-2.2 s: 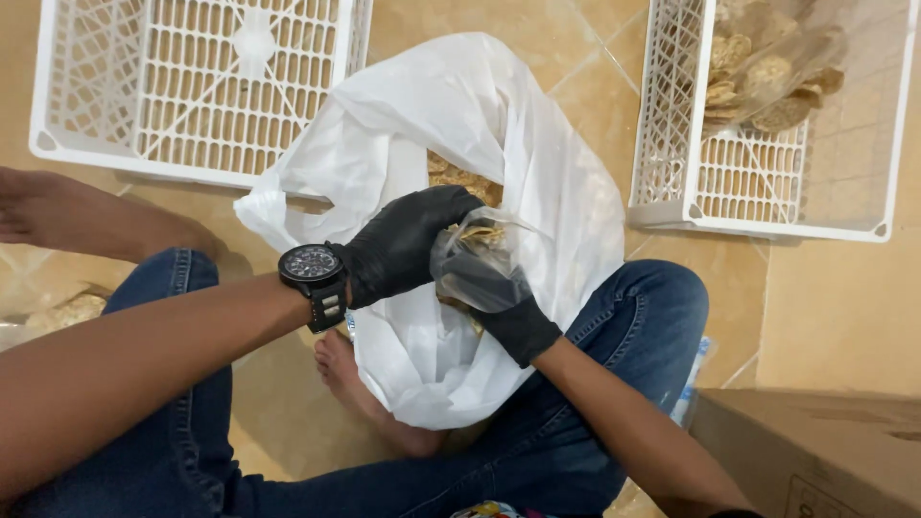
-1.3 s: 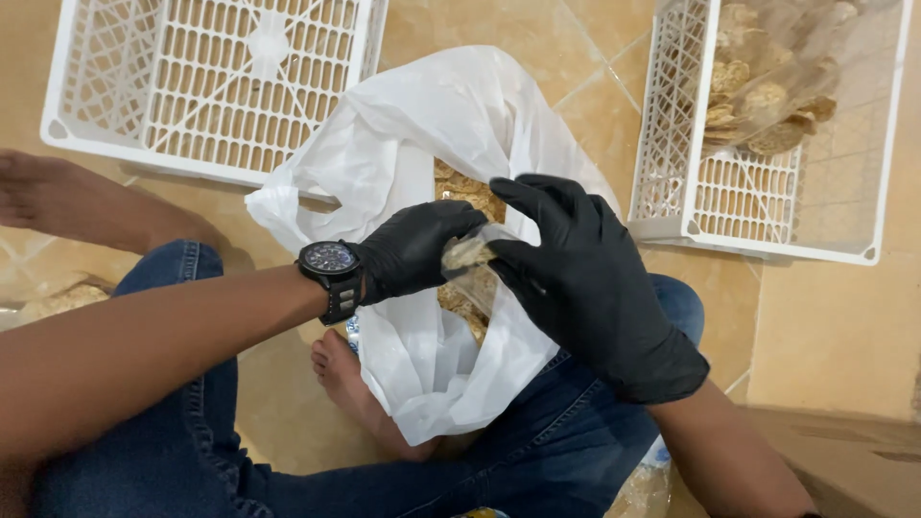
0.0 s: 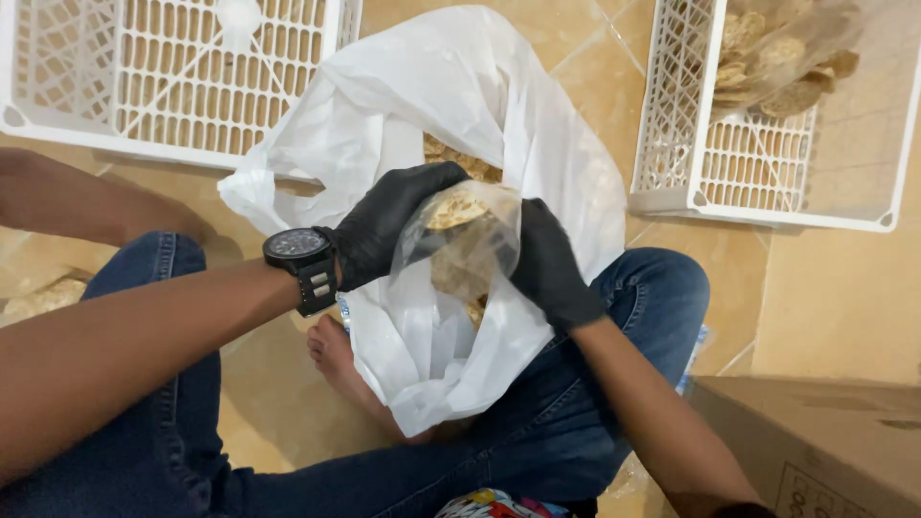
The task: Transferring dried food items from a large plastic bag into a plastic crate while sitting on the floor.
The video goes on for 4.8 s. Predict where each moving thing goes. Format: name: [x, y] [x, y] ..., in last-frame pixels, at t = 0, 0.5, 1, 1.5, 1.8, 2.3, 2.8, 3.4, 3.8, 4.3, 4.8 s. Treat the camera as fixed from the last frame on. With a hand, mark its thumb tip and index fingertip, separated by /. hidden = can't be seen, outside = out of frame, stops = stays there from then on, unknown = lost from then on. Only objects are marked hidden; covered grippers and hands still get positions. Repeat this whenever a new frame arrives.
small clear bag of chips: [460, 230] [474, 241] [468, 240] [486, 225] [495, 219] [490, 222] [482, 234] [462, 232] [461, 224] [467, 220] [469, 227]
round dried chip: hidden hidden [538, 268] [503, 216] hidden hidden hidden hidden hidden hidden hidden
round dried chip: hidden hidden hidden hidden hidden hidden hidden hidden hidden [588, 274] [469, 235]
left hand: [472, 231]/[479, 196] [462, 228]/[472, 204] [467, 238]/[463, 219] [474, 238]/[466, 234] [475, 236]/[469, 233] [485, 238]/[489, 206] [489, 247]/[487, 219] [460, 231]/[465, 189] [458, 224]/[463, 179] [452, 228]/[461, 202] [452, 240]/[459, 222]
right hand: [492, 232]/[498, 204] [489, 197]/[503, 180] [604, 257]/[603, 238] [546, 204]/[550, 212] [559, 243]/[542, 205] [510, 267]/[517, 186] [520, 294]/[525, 207] [460, 227]/[460, 211] [481, 203]/[478, 201] [628, 268]/[652, 259] [497, 238]/[506, 239]

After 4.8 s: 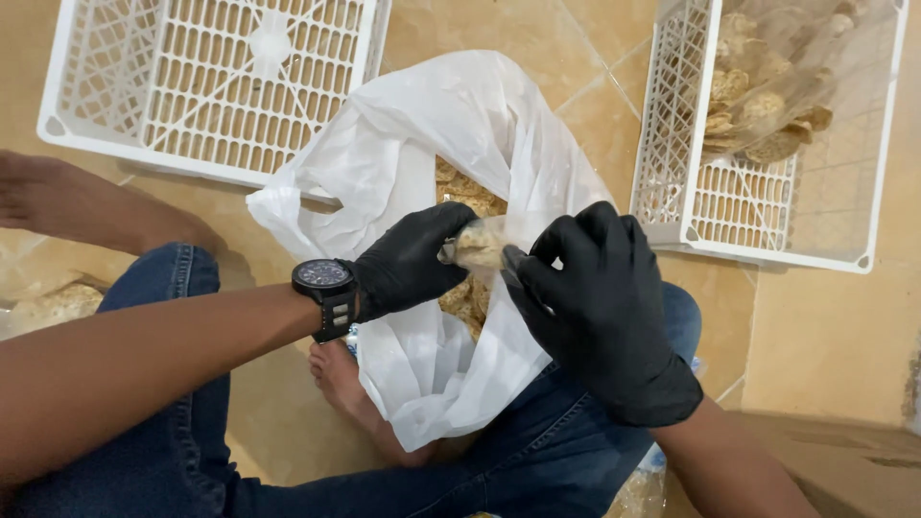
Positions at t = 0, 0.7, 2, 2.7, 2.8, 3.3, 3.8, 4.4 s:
small clear bag of chips: [479, 248] [482, 254] [478, 246] [481, 243] [483, 241] [460, 205] [480, 226] [485, 250]
left hand: [462, 259]/[470, 242] [486, 261]/[484, 211] [461, 252]/[476, 227] [460, 252]/[472, 228] [471, 252]/[471, 225] [446, 218]/[449, 178] [471, 233]/[470, 193] [461, 249]/[469, 230]
right hand: [512, 257]/[520, 258] [496, 264]/[498, 229] [517, 262]/[508, 260] [528, 249]/[510, 229] [571, 231]/[553, 211] [478, 244]/[474, 230] [505, 252]/[512, 238] [550, 266]/[535, 265]

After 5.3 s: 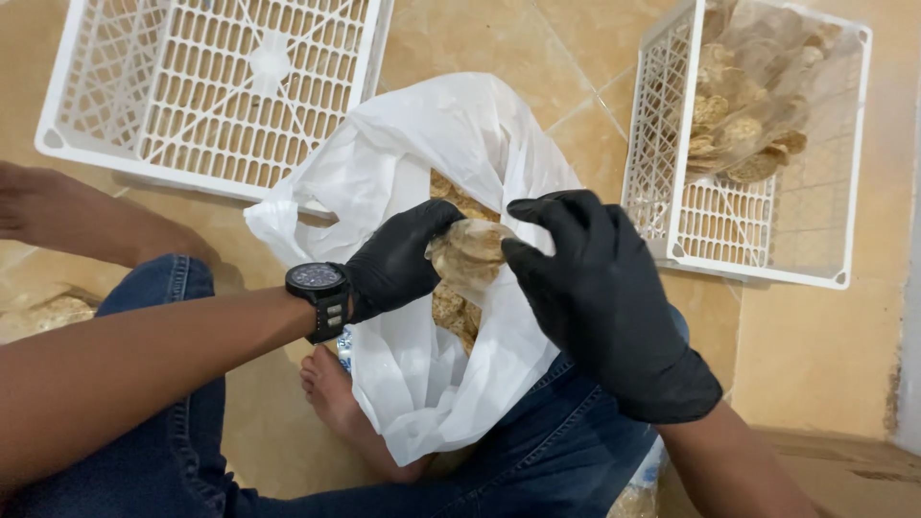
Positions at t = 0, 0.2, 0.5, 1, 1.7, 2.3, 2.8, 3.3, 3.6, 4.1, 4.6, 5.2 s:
small clear bag of chips: [469, 255] [473, 240] [463, 211] [473, 211] [470, 226] [481, 223] [520, 249] [516, 241] [530, 250] [731, 215] [831, 161] [793, 162]
left hand: [461, 253]/[459, 238] [451, 249]/[448, 236] [448, 235]/[449, 198] [464, 221]/[455, 201] [467, 239]/[443, 228] [463, 238]/[458, 228] [502, 267]/[505, 239] [524, 303]/[516, 255] [535, 297]/[526, 260] [676, 256]/[668, 223] [748, 226]/[761, 201] [831, 139]/[811, 118]
right hand: [520, 248]/[513, 245] [584, 226]/[575, 190] [485, 269]/[489, 263] [491, 232]/[496, 212] [541, 206]/[535, 212] [542, 232]/[538, 195] [504, 237]/[537, 202] [487, 297]/[525, 187] [511, 287]/[541, 194] [756, 207]/[776, 179] [834, 155]/[839, 148] [778, 160]/[793, 142]

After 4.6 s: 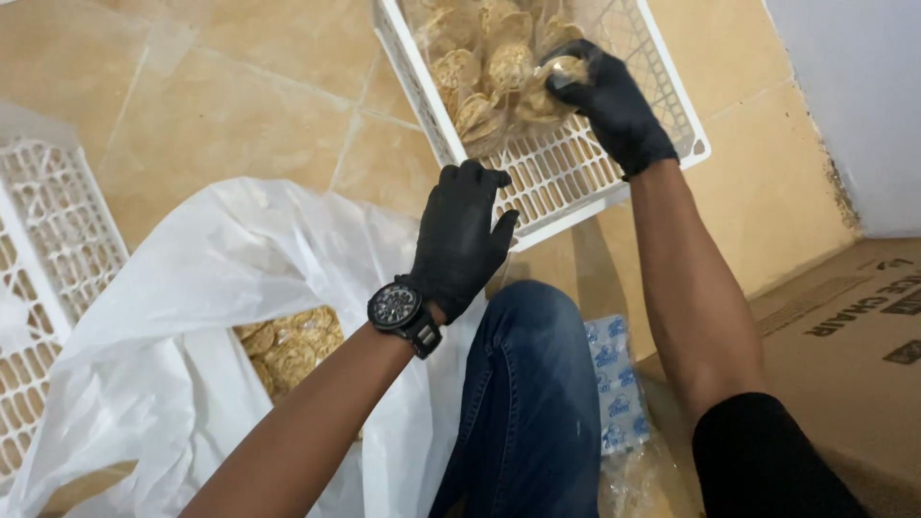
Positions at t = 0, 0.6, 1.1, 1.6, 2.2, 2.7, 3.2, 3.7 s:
small clear bag of chips: [551, 86] [536, 94] [529, 98] [526, 94] [538, 74] [527, 82] [534, 73] [529, 88]
left hand: [514, 212]/[508, 180] [538, 62]/[510, 49] [498, 77]/[507, 79] [507, 67]/[492, 44] [551, 89]/[513, 70] [525, 69]/[487, 62] [438, 114]/[441, 106] [460, 130]/[437, 107]
right hand: [549, 80]/[549, 69] [523, 101]/[519, 77] [498, 156]/[523, 117] [495, 165]/[532, 119] [494, 145]/[520, 131] [492, 156]/[533, 115] [487, 151]/[517, 116] [489, 156]/[537, 111]

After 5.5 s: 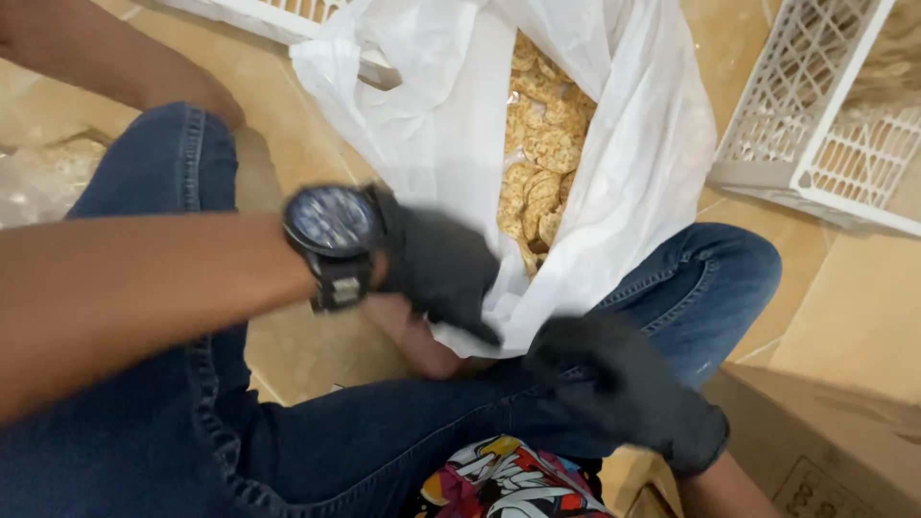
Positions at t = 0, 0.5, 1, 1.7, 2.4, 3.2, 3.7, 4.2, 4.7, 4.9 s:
large white plastic bag of chips: [525, 151] [534, 120] [577, 123] [542, 122] [548, 118] [556, 123] [663, 124] stops
pack of empty clear bags: hidden hidden [418, 247] [484, 276] [558, 308] [499, 290] [565, 296] stops
empty small clear bag: hidden hidden hidden hidden hidden hidden [665, 313] [579, 205] [586, 190] [585, 189]
empty small clear bag: hidden hidden hidden hidden hidden hidden hidden hidden [592, 288] [659, 312]
left hand: [493, 316]/[446, 283] [450, 251]/[488, 219] [610, 145]/[621, 123] [532, 303]/[546, 229] [501, 222]/[512, 205] [516, 225]/[509, 200] [663, 304]/[664, 216] [586, 174]/[588, 175] [580, 181]/[581, 176] [579, 171]/[583, 170]
right hand: [524, 361]/[520, 350] [509, 265]/[521, 247] [510, 256]/[535, 270] [523, 277]/[540, 277] [624, 326]/[625, 303] [560, 288]/[558, 266] [694, 293]/[699, 275] [581, 284]/[599, 267] [602, 291]/[609, 264] [739, 299]/[736, 284]

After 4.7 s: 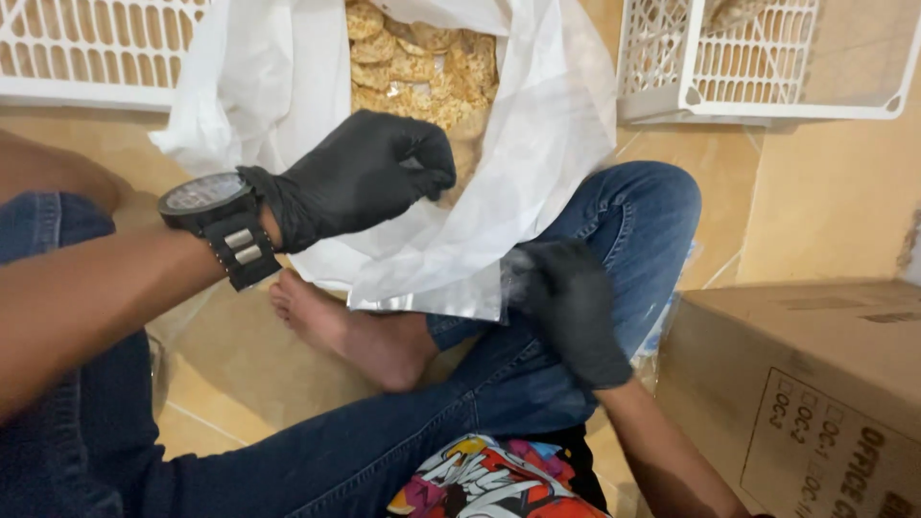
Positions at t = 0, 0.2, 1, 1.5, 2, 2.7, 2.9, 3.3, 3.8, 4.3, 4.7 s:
empty small clear bag: [453, 190] [452, 190] [454, 156] [454, 181] [449, 171] [459, 135] [460, 132] [463, 114] [461, 152] [439, 163] [389, 167]
empty small clear bag: [515, 278] [579, 287] hidden hidden hidden hidden hidden hidden hidden hidden hidden
left hand: [445, 183]/[444, 178] [441, 174]/[444, 172] [433, 158]/[434, 158] [443, 172]/[446, 175] [451, 206]/[454, 186] [441, 136]/[429, 134] [464, 119]/[453, 109] [459, 101]/[454, 133] [464, 109]/[456, 127] [454, 173]/[446, 169] [386, 183]/[370, 167]
right hand: [524, 278]/[526, 250] [646, 256]/[642, 242] [531, 288]/[536, 273] [580, 218]/[593, 180] [578, 141]/[574, 136] [459, 143]/[473, 120] [490, 111]/[488, 118] [490, 114]/[476, 145] [495, 125]/[497, 139] [471, 147]/[471, 115] [443, 68]/[437, 27]

